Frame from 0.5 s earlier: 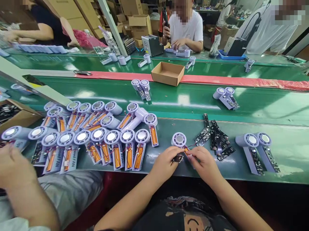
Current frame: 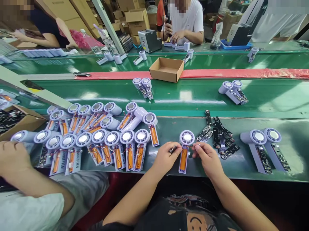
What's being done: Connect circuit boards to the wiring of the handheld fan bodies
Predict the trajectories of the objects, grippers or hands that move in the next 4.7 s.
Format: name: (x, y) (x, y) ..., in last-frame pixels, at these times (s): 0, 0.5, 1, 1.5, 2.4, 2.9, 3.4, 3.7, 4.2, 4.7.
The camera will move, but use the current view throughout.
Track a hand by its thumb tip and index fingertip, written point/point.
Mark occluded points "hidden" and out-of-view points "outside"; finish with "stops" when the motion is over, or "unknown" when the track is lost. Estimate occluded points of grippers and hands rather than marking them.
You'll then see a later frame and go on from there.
black circuit board: (172, 150) (177, 153) (173, 150) (171, 149) (177, 158) (162, 156) (162, 168) (169, 157) (172, 156) (175, 155)
left hand: (180, 147)/(180, 151) (179, 152)/(184, 151) (180, 148)/(178, 157) (181, 152)/(178, 157) (179, 158)/(182, 156) (159, 154)/(159, 152) (168, 158)/(162, 155) (174, 158)/(172, 155) (173, 156)/(177, 152) (174, 155)/(178, 151)
right hand: (194, 144)/(191, 146) (196, 144)/(192, 146) (194, 146)/(195, 143) (183, 154)/(179, 152) (185, 155)/(183, 156) (186, 153)/(185, 155) (187, 153)/(185, 156) (184, 154)/(183, 157) (180, 152)/(181, 157) (181, 151)/(182, 158)

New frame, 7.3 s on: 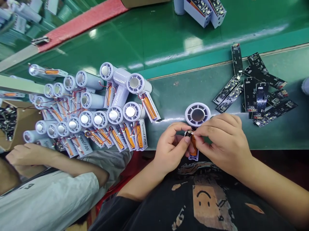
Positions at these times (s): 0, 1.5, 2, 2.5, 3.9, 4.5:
black circuit board: (187, 134) (189, 136) (190, 133) (189, 142) (189, 136) (189, 134)
left hand: (191, 136)/(189, 129) (193, 141)/(193, 136) (191, 136)/(189, 130) (194, 143)/(194, 140) (191, 139)/(192, 142) (189, 140)/(191, 135)
right hand: (197, 130)/(197, 137) (196, 134)/(197, 138) (207, 133)/(206, 128) (199, 140)/(194, 142) (197, 139)/(194, 142) (198, 136)/(197, 139)

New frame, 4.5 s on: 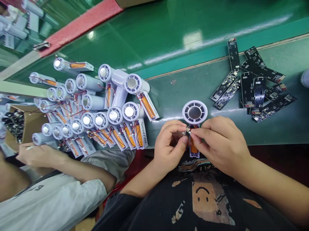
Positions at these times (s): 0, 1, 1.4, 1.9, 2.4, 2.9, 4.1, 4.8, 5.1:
lavender handheld fan body: (195, 124) (194, 124) (195, 124) (194, 122) (200, 124) (196, 126) (192, 119) (196, 116) (198, 120)
black circuit board: (186, 132) (189, 135) (190, 136) (204, 146) (203, 154) (185, 158) (202, 133) (203, 133) (213, 132)
left hand: (186, 137)/(188, 132) (189, 140)/(191, 135) (191, 141)/(193, 136) (196, 210)/(202, 141) (194, 142)/(200, 138) (184, 138)/(191, 135) (185, 127)/(181, 127) (185, 123)/(194, 108) (195, 125)/(200, 100)
right hand: (194, 133)/(194, 136) (196, 131)/(192, 132) (194, 130)/(193, 133) (195, 156)/(203, 158) (192, 161)/(197, 166) (193, 153)/(197, 155) (198, 135)/(194, 134) (201, 136)/(194, 130) (208, 135)/(204, 129)

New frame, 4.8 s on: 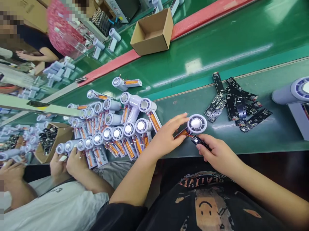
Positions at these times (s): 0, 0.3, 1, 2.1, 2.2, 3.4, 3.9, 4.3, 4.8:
lavender handheld fan body: (192, 128) (195, 131) (198, 134) (199, 128) (200, 128) (197, 125) (200, 128) (199, 128) (199, 132)
black circuit board: (200, 142) (208, 141) (216, 140) (214, 138) (214, 136) (214, 138) (211, 134) stops
left hand: (184, 134)/(190, 121) (192, 136)/(194, 116) (194, 133)/(189, 117) (195, 125)/(201, 105) (196, 124)/(198, 103) (193, 126)/(198, 115) (200, 131)/(202, 130) (201, 132)/(202, 129) (190, 133)/(199, 119)
right hand: (198, 145)/(192, 140) (203, 144)/(200, 139) (212, 141)/(205, 134) (213, 139)/(206, 131) (214, 138)/(207, 130) (214, 138)/(207, 131) (218, 139)/(209, 132) (217, 138)/(207, 130) (215, 137)/(204, 130)

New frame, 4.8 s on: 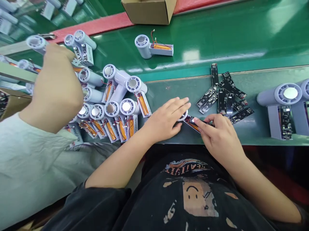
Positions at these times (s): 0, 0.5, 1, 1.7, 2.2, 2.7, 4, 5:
lavender handheld fan body: (188, 120) (186, 119) (188, 117) (192, 121) (277, 116) (262, 90) (249, 98) (251, 99)
black circuit board: (199, 123) (194, 121) (195, 123) (201, 128) (280, 135) (268, 105) (254, 108) (258, 110)
lavender handheld fan body: (152, 47) (152, 47) (152, 47) (152, 47) (152, 47) (179, 22) (177, 111) (160, 111)
left hand: (179, 121)/(191, 107) (184, 119)/(192, 109) (189, 122)/(190, 118) (187, 124)/(195, 108) (236, 115)/(241, 93) (200, 68)/(201, 40) (175, 119)/(174, 103) (168, 129)/(174, 124)
right hand: (202, 127)/(193, 119) (200, 127)/(190, 121) (200, 132)/(196, 118) (204, 134)/(204, 124) (265, 137)/(272, 130) unknown

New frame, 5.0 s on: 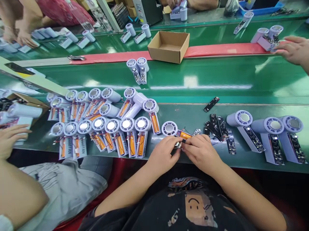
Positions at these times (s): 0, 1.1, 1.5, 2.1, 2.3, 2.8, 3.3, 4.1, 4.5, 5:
lavender handheld fan body: (175, 132) (172, 128) (172, 133) (173, 135) (173, 135) (173, 134) (174, 138) (173, 136) stops
black circuit board: (177, 146) (172, 140) (161, 142) (164, 147) (165, 145) (165, 146) (164, 142) (162, 149) (164, 144) (161, 141)
left hand: (177, 148)/(182, 143) (172, 135)/(177, 135) (162, 143)/(165, 144) (163, 144)/(167, 139) (163, 144)/(167, 139) (162, 145)/(167, 140) (166, 142)/(170, 139) (167, 142)/(164, 134) (169, 144)/(171, 139) (171, 140)/(171, 143)
right hand: (186, 147)/(181, 146) (178, 136)/(174, 136) (176, 139)/(175, 144) (169, 141)/(171, 148) (168, 140)/(171, 149) (168, 140)/(170, 149) (174, 136)/(174, 134) (170, 148)/(165, 148) (171, 139)/(170, 141) (172, 142)/(169, 139)

